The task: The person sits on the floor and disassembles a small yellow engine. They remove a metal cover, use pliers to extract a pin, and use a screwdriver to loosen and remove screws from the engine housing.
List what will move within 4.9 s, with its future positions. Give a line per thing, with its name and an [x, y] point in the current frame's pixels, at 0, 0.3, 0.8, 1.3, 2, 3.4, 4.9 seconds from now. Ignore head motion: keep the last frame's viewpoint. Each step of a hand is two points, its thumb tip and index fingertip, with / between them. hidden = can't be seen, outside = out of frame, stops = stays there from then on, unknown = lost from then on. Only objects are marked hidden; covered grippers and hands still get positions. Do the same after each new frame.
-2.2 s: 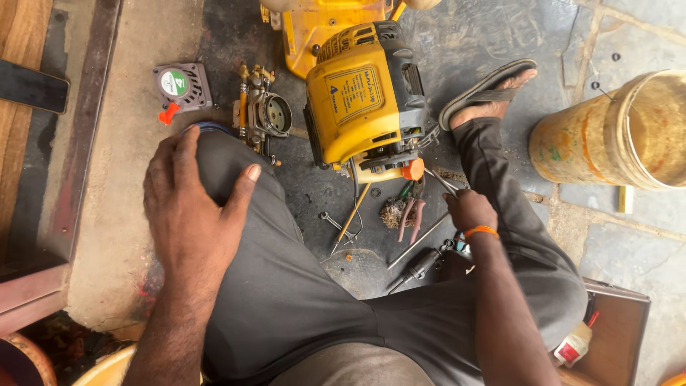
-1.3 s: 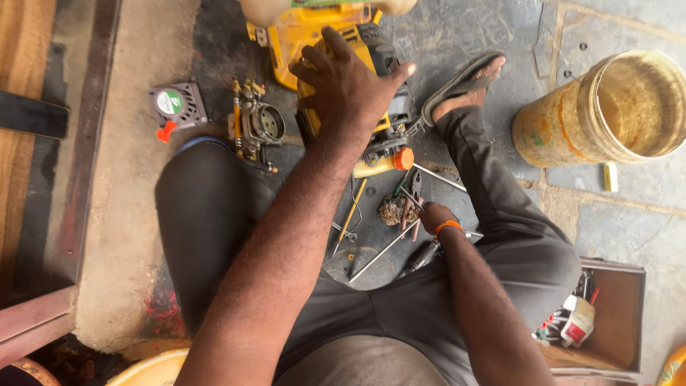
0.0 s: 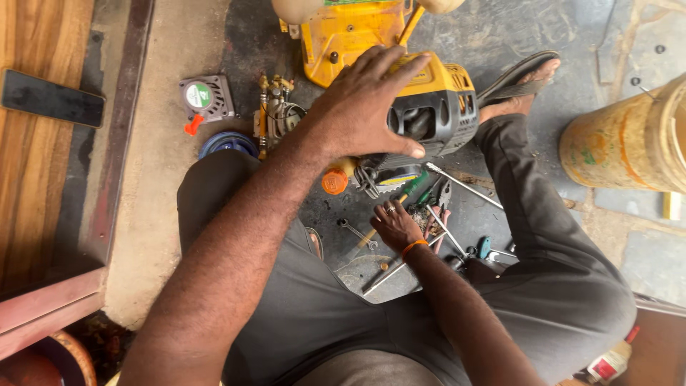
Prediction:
yellow and black small engine: [407, 116] [407, 114] [406, 118] [403, 105] [407, 113] [411, 122] [396, 128]
long screwdriver with yellow shaft and green handle: [384, 218] [408, 219] [562, 236] [453, 223] [445, 234] [472, 273] [462, 264]
left hand: [416, 160]/[422, 52] [419, 142]/[398, 39] [416, 150]/[407, 34] [408, 147]/[400, 31] [407, 157]/[401, 47] [414, 157]/[392, 50] [396, 161]/[383, 53]
right hand: [382, 226]/[373, 216] [406, 224]/[392, 211] [492, 244]/[474, 247] [464, 305]/[474, 266] [476, 297]/[459, 272] [496, 318]/[487, 289] [480, 332]/[496, 292]

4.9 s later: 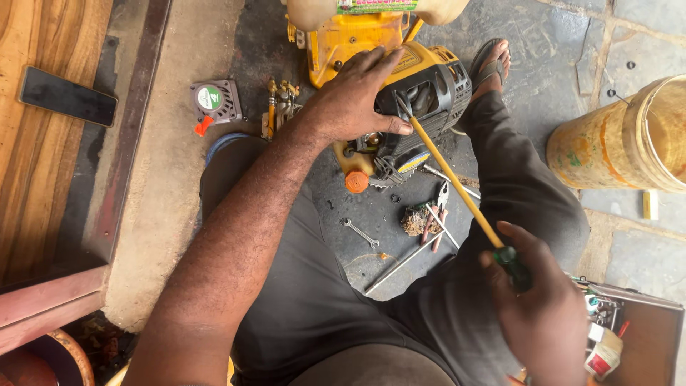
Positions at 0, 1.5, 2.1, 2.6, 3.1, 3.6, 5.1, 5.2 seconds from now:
yellow and black small engine: [407, 109] [441, 64] [460, 49] [466, 40] [471, 37] [482, 31] [474, 4] [471, 4]
long screwdriver with yellow shaft and green handle: [469, 204] [498, 142] [535, 118] [529, 120] [522, 129] [524, 128] [553, 86] [553, 81]
left hand: [408, 137]/[397, 46] [430, 97]/[424, 6] [448, 82]/outside [454, 77]/outside [461, 73]/outside [471, 62]/outside [499, 13]/outside [500, 12]/outside
right hand: [484, 268]/[496, 238] [529, 189]/[536, 169] [561, 181]/[596, 141] [549, 170]/[570, 140] [561, 171]/[546, 160] [564, 159]/[528, 165] [573, 131]/[586, 120] [572, 122]/[583, 114]

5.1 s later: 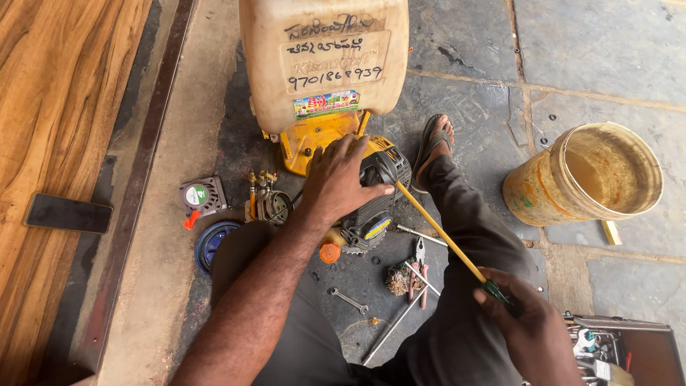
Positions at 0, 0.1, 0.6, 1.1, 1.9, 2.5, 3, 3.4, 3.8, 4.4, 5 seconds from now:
yellow and black small engine: [364, 191] [363, 190] [361, 188] [360, 180] [360, 168] [362, 168] [361, 168] [360, 170] [353, 167] stops
long screwdriver with yellow shaft and green handle: [452, 247] [451, 243] [440, 238] [431, 215] [438, 223] [441, 219] [442, 219] [442, 217] [442, 214] [446, 227] [451, 225]
left hand: [390, 192]/[362, 134] [391, 189]/[363, 131] [385, 185]/[366, 131] [384, 178]/[367, 127] [391, 172]/[370, 115] [387, 170]/[367, 112] [388, 170]/[367, 113] [385, 169]/[365, 116] [415, 184]/[412, 194] [417, 185]/[431, 189] [416, 182]/[428, 190]
right hand: [477, 295]/[489, 276] [473, 288]/[486, 271] [478, 260]/[450, 266] [454, 262]/[463, 234] [476, 251]/[454, 254] [479, 241]/[451, 244] [484, 248]/[458, 248] [473, 253]/[466, 238] [465, 259]/[472, 236] [509, 275]/[478, 286] [515, 272]/[492, 271]

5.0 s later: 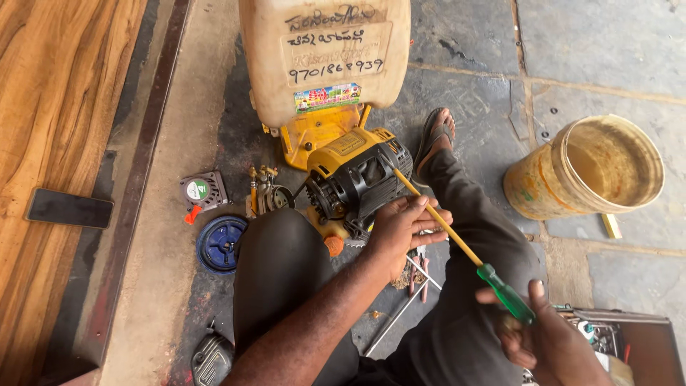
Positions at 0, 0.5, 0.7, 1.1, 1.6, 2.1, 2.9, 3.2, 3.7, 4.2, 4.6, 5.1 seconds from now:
long screwdriver with yellow shaft and green handle: [458, 239] [453, 239] [463, 238] [461, 240] [457, 243] [467, 260] [435, 263] [430, 257] [428, 262] [432, 261] [442, 265] [453, 289]
small metal screw: hidden hidden hidden hidden hidden hidden [361, 234] [371, 240] [380, 237] [379, 233] [379, 235] [367, 234]
left hand: [422, 197]/[434, 205] [418, 192]/[434, 196] [423, 191]/[432, 200] [417, 191]/[429, 196] [414, 186]/[425, 195] [397, 182]/[411, 183] [362, 209]/[376, 218] [378, 208]/[392, 217] [379, 208]/[398, 212] [374, 205]/[394, 207] [380, 204]/[398, 206] [359, 201]/[376, 205]
right hand: [524, 291]/[499, 287] [514, 288]/[505, 278] [503, 304]/[509, 281] [512, 297]/[504, 288] [496, 308]/[501, 288] [521, 325]/[512, 309] [483, 326]/[482, 309] [473, 319]/[476, 304] [475, 313]/[483, 295] [494, 314]/[481, 298] [489, 332]/[490, 309] [515, 353]/[499, 335]

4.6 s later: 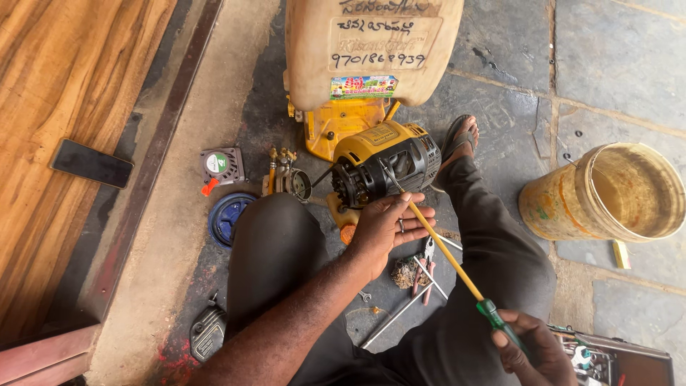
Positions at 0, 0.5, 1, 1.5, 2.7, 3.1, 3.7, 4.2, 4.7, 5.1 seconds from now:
long screwdriver with yellow shaft and green handle: [457, 266] [461, 293] [490, 314] [520, 264] [486, 270] [498, 282] [417, 240] [422, 210] [435, 217] [413, 226]
left hand: [407, 194]/[424, 200] [386, 188]/[402, 196] [377, 235]/[380, 241] [338, 266]/[336, 269] [293, 241]/[289, 245] [293, 175]/[285, 175] [346, 114]/[327, 127] [331, 121]/[332, 137] [327, 120]/[334, 125] [346, 138]/[342, 144]
right hand: [498, 338]/[500, 316] [517, 363]/[502, 344] [578, 376]/[558, 363] [577, 319]/[568, 319] [526, 291]/[523, 292] [571, 277]/[550, 277] [427, 183]/[412, 191] [432, 144]/[426, 157] [449, 162]/[438, 170] [428, 176]/[411, 182]

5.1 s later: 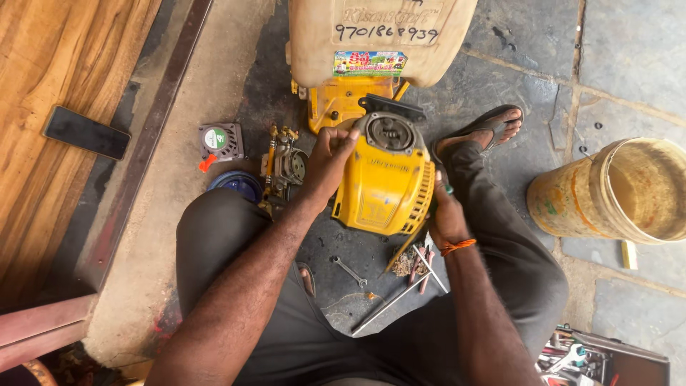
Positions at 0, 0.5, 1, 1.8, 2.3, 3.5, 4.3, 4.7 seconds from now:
yellow and black small engine: [386, 172] [376, 185] [376, 182] [378, 174] [374, 173] [395, 175] [388, 189] [389, 178]
long screwdriver with yellow shaft and green handle: [418, 228] [406, 262] [434, 277] [477, 237] [467, 253] hidden [496, 211] [494, 206]
left hand: [354, 135]/[349, 139] [373, 142]/[362, 136] [399, 160]/[370, 129] [403, 170]/[386, 128] [378, 160]/[348, 126] [336, 131]/[325, 121] [315, 158]/[340, 222] [326, 143]/[337, 192]
right hand: [438, 177]/[419, 183] [413, 216]/[413, 206] [471, 239]/[449, 236] [609, 226]/[516, 222] [564, 226]/[499, 223] [483, 194]/[467, 187] [438, 144]/[440, 172] [440, 149]/[449, 180]

